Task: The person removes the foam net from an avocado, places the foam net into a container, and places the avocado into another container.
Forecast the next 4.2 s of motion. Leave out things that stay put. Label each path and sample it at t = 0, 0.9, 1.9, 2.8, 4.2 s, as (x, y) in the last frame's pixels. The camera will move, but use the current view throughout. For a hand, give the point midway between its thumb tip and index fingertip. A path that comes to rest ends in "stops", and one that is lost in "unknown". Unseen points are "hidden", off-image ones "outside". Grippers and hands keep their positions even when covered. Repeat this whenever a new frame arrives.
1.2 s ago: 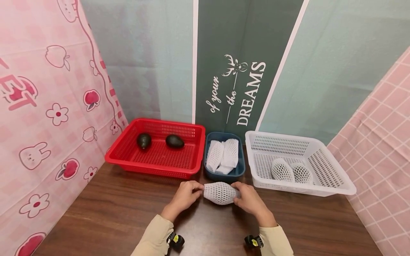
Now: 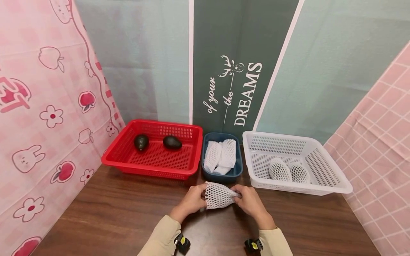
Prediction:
dark green avocado: (217, 196) (211, 195) (206, 194) (204, 193) (192, 193)
left hand: (210, 201) (210, 198) (205, 198) (208, 196) (196, 196)
right hand: (238, 198) (239, 198) (240, 199) (226, 196) (237, 195)

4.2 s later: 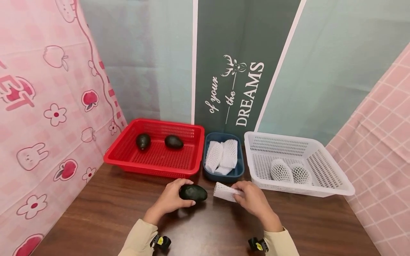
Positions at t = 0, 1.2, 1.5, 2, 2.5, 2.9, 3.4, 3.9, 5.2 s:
dark green avocado: (193, 193) (171, 191) (165, 190) (163, 191) (167, 189) (168, 180) (169, 167) (171, 157) (172, 152)
white foam net: (226, 192) (232, 158) (229, 156) (229, 157) (234, 158) stops
left hand: (197, 195) (174, 193) (168, 193) (166, 194) (169, 190) (170, 181) (171, 167) (174, 157) (189, 173)
right hand: (238, 195) (243, 156) (241, 154) (243, 153) (239, 157) (229, 163) (216, 166) (207, 170) (224, 173)

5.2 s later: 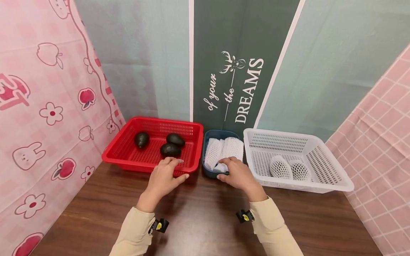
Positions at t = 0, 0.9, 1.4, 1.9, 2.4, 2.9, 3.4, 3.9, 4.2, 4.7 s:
left hand: (188, 170) (208, 182) (214, 184) (220, 188) (224, 192) (225, 193) (230, 195) stops
right hand: (223, 171) (247, 170) (257, 168) (268, 168) (274, 169) (281, 170) (285, 167) (280, 168) stops

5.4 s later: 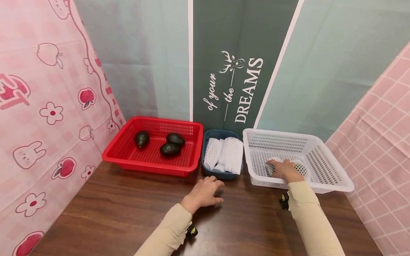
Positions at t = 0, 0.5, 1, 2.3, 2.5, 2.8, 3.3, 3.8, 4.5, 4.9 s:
dark green avocado: (275, 167) (275, 157) (273, 156) (249, 160) (241, 164) (235, 171) (227, 176) (218, 181) (214, 186) (214, 187)
white foam net: (274, 166) (275, 155) (272, 154) (248, 159) (240, 163) (234, 171) (225, 175) (216, 179) (212, 185) (212, 186)
left hand: (228, 194) (229, 184) (227, 185) (202, 192) (198, 193) (193, 193) (188, 193) (182, 192) stops
right hand: (275, 172) (277, 160) (274, 158) (251, 165) (244, 169) (238, 175) (231, 183) (222, 188) (220, 191) (222, 192)

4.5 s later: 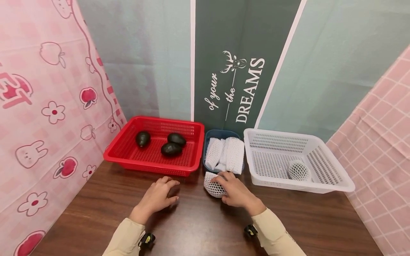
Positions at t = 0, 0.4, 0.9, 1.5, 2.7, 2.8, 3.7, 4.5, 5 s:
left hand: (181, 193) (182, 195) (184, 194) (195, 193) (208, 187) (209, 187) (213, 192) stops
right hand: (222, 191) (223, 192) (228, 193) (232, 191) (238, 191) (238, 191) (237, 188) (239, 190) (240, 191)

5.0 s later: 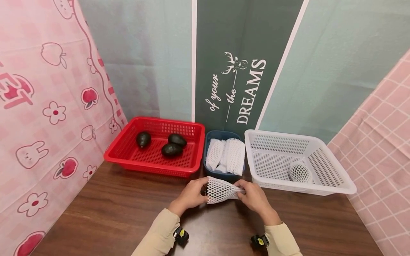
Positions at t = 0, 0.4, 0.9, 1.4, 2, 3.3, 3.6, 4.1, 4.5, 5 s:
dark green avocado: (216, 190) (213, 189) (212, 190) (212, 191) (211, 191) (203, 189) (201, 190) (197, 190) (191, 188) (182, 189)
white foam net: (222, 191) (222, 189) (224, 190) (224, 191) (222, 191) (230, 190) (232, 190) (229, 189) (227, 180) (226, 163)
left hand: (213, 192) (211, 191) (211, 193) (212, 194) (213, 194) (202, 193) (200, 193) (197, 193) (190, 193) (180, 193)
right hand: (241, 192) (241, 192) (244, 193) (241, 194) (238, 193) (247, 191) (249, 191) (247, 190) (243, 183) (239, 167)

